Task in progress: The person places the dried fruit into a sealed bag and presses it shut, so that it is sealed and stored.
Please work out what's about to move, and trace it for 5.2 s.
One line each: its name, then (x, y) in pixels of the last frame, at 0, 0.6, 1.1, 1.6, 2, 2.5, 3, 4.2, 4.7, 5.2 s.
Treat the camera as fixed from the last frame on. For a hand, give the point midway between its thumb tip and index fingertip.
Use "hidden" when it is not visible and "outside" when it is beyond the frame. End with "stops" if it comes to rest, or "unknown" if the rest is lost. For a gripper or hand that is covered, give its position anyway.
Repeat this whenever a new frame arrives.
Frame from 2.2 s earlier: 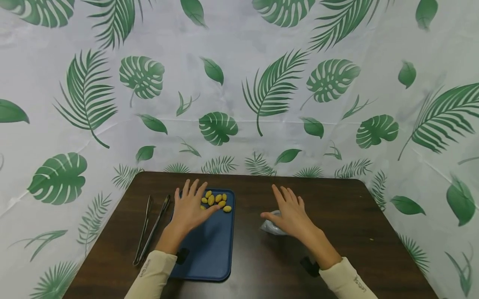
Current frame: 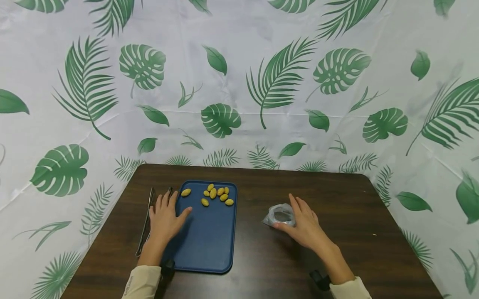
metal tongs: (148, 220) (148, 220) (148, 220) (148, 220) (148, 220) (148, 220) (154, 215) (165, 207) (168, 210) (168, 213)
left hand: (186, 200) (177, 200) (171, 203) (169, 205) (170, 204) (162, 205) (157, 215) (172, 201) (176, 204) (177, 208)

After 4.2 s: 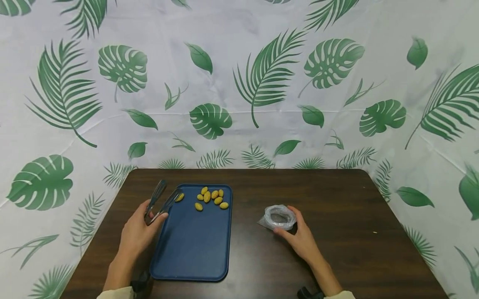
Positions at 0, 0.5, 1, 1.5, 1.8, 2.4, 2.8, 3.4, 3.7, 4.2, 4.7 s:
metal tongs: (152, 216) (155, 219) (155, 222) (161, 223) (163, 224) (171, 223) (173, 223) (179, 222) (179, 221) (179, 221) (183, 221)
left hand: (162, 207) (167, 211) (168, 214) (174, 218) (176, 219) (181, 219) (183, 219) (189, 218) (188, 220) stops

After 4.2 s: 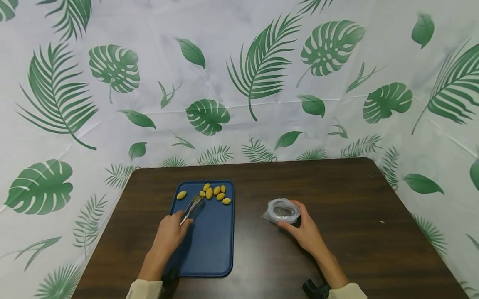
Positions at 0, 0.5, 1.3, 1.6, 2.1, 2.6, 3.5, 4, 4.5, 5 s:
metal tongs: (182, 220) (185, 220) (186, 222) (187, 222) (192, 221) (205, 221) (221, 221) (230, 219) (240, 219) (245, 218)
yellow dried fruit: (198, 200) (200, 200) (201, 201) (203, 200) (210, 198) (224, 199) (243, 201) (252, 201) (261, 202) (267, 202)
left hand: (191, 221) (193, 220) (194, 220) (197, 221) (201, 219) (215, 219) (232, 219) (240, 218) (249, 219) (254, 217)

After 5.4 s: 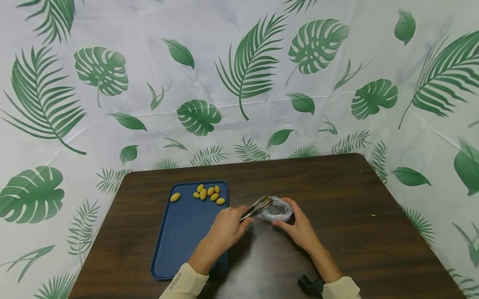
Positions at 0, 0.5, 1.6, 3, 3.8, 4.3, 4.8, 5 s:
metal tongs: (245, 216) (249, 216) (239, 213) (217, 210) (204, 209) (200, 210) stops
yellow dried fruit: (268, 200) (271, 202) (276, 209) stops
left hand: (254, 215) (257, 216) (247, 214) (226, 211) (212, 211) (206, 213) stops

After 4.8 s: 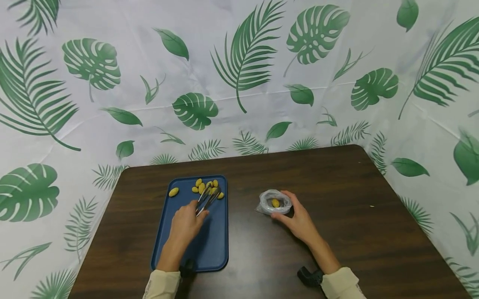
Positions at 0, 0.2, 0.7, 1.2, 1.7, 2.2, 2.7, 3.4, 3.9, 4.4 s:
yellow dried fruit: (220, 195) (220, 195) (220, 195) (217, 195) (215, 192) (214, 187) (212, 183) (213, 183) (213, 183) (218, 184)

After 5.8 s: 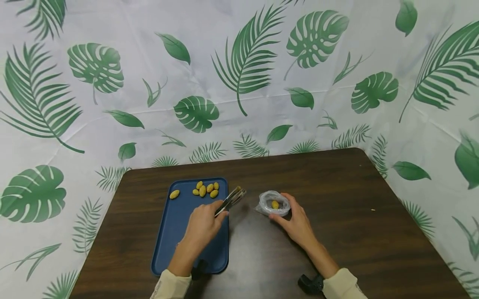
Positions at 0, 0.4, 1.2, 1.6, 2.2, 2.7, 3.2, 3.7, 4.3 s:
metal tongs: (219, 210) (227, 212) (237, 213) (242, 212) (249, 211) (246, 210) (234, 210) (225, 208) (216, 208)
yellow dried fruit: (239, 190) (248, 193) (259, 194) (263, 194) (270, 195) (269, 203) stops
left hand: (229, 207) (237, 209) (247, 212) (252, 211) (260, 211) (256, 209) (244, 211) (233, 207) (225, 208)

